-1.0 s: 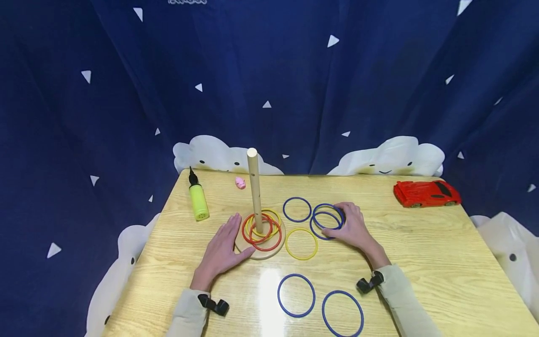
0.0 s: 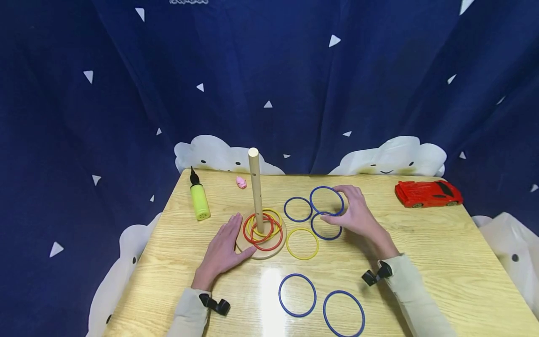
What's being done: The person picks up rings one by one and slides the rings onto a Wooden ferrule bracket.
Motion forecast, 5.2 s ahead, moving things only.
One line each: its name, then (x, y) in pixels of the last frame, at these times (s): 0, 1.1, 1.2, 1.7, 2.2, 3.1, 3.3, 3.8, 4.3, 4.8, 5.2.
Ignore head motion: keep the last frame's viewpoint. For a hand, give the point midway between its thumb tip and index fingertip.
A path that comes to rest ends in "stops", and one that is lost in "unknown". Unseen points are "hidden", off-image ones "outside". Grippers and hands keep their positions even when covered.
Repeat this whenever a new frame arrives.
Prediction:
blue plastic ring: (327, 201) (294, 157) (288, 155) (265, 157) (264, 182) (266, 215) (267, 216) (266, 221) stops
right hand: (330, 203) (298, 161) (293, 159) (271, 160) (268, 185) (269, 216) (270, 217) (272, 217) (293, 213) (321, 216) (330, 223)

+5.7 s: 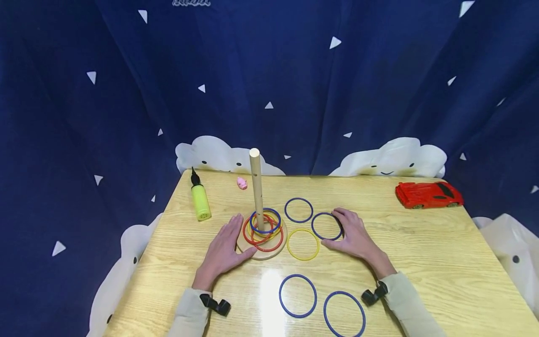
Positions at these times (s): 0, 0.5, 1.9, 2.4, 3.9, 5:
blue plastic ring: (327, 227) (329, 226) (323, 213) (316, 205) (267, 163) (264, 215)
right hand: (330, 226) (331, 227) (327, 214) (318, 206) (272, 164) (267, 213)

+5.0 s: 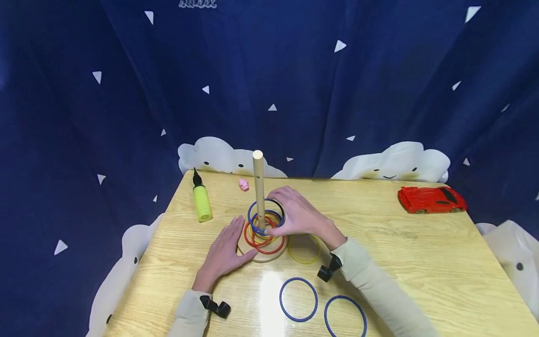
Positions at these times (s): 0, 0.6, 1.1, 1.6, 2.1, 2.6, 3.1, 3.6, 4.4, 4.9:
blue plastic ring: (266, 217) (268, 228) (268, 235) stops
yellow plastic ring: (304, 248) (304, 248) (304, 248) (304, 248) (304, 248) (304, 246) (305, 246) (306, 248) (308, 244) (307, 218)
right hand: (269, 215) (272, 228) (277, 229) (300, 237) (309, 244) (309, 245) (308, 248) (310, 249) (312, 243) (313, 220)

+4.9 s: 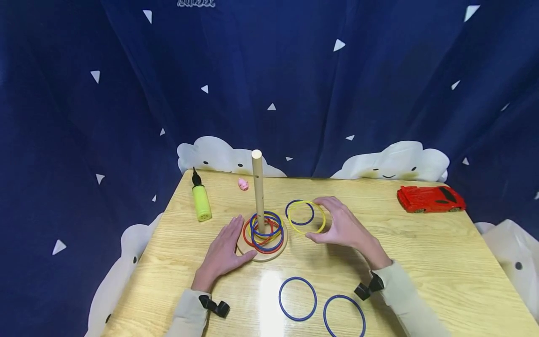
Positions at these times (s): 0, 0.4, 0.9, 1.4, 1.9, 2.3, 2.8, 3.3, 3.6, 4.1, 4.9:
yellow plastic ring: (307, 217) (301, 186) (278, 160) (265, 179) (264, 216) (265, 225) (263, 230) stops
right hand: (312, 219) (307, 189) (285, 163) (272, 182) (269, 215) (267, 226) (273, 229) (303, 241) (317, 255) (329, 284) (329, 306)

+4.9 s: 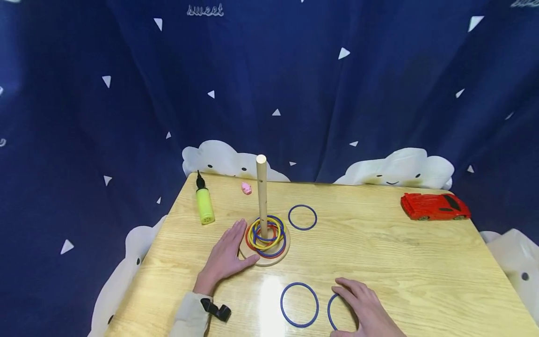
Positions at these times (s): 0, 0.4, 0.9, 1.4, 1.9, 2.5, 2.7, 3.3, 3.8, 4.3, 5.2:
blue plastic ring: (348, 316) (332, 312) (333, 290) (333, 290) (332, 292) (334, 290) (333, 282) (328, 236) (310, 194) (283, 166) (271, 202)
blue plastic ring: (300, 304) (293, 302) (299, 271) stops
right hand: (331, 312) (305, 307) (313, 280) (338, 291) (334, 292) (336, 289) (337, 282) (332, 237) (317, 194) (291, 167) (278, 203)

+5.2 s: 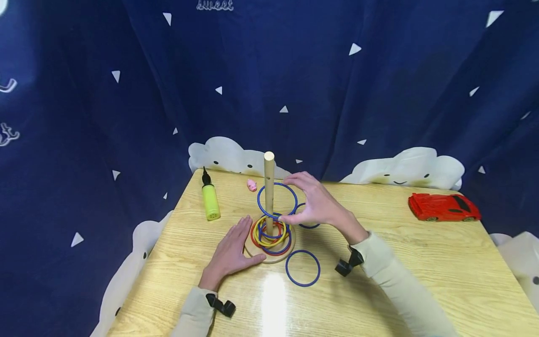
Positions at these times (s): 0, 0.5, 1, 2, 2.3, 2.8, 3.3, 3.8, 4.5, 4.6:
blue plastic ring: (277, 200) (281, 222) (277, 228) stops
blue plastic ring: (307, 216) (307, 216) (307, 216) (307, 216) (308, 214) (309, 215) (311, 216) (311, 214) (309, 196) (309, 194)
right hand: (285, 201) (286, 222) (283, 227) (311, 216) (311, 216) (313, 217) (314, 218) (315, 216) (314, 199) (315, 196)

